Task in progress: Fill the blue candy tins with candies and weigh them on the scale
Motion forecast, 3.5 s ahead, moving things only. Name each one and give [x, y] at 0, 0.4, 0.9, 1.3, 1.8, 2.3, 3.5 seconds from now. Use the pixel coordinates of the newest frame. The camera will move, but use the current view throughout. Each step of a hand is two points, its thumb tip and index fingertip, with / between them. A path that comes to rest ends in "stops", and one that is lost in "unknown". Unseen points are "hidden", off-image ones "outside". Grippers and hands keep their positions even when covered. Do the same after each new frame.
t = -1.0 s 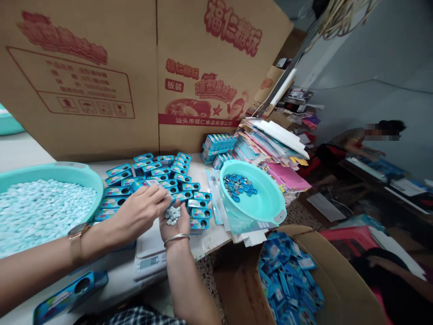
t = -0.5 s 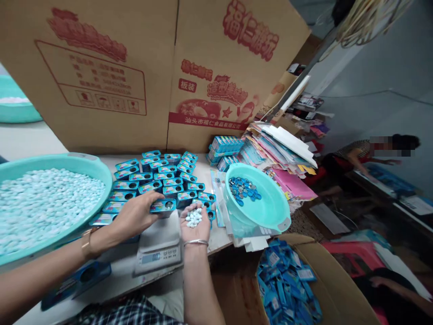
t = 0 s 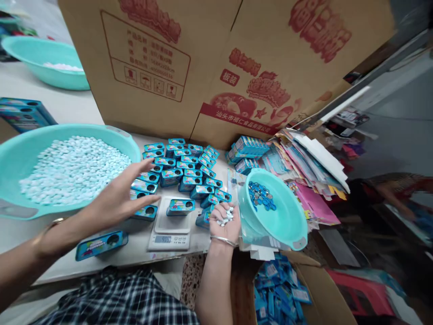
handful of pale blue candies: [226, 216] [220, 206] [207, 197] [205, 198] [208, 199] [207, 199] [207, 205]
left hand: [160, 197]/[155, 164] [112, 210]/[116, 188] [175, 218]/[182, 193] [187, 211]/[191, 198] [188, 216]/[192, 197] [187, 217]/[191, 196] [201, 199]/[206, 198]
right hand: [235, 203]/[232, 207] [229, 193]/[226, 198] [221, 184]/[214, 189] [218, 185]/[210, 191] [221, 185]/[213, 191] [221, 185]/[213, 192] [214, 189]/[211, 196]

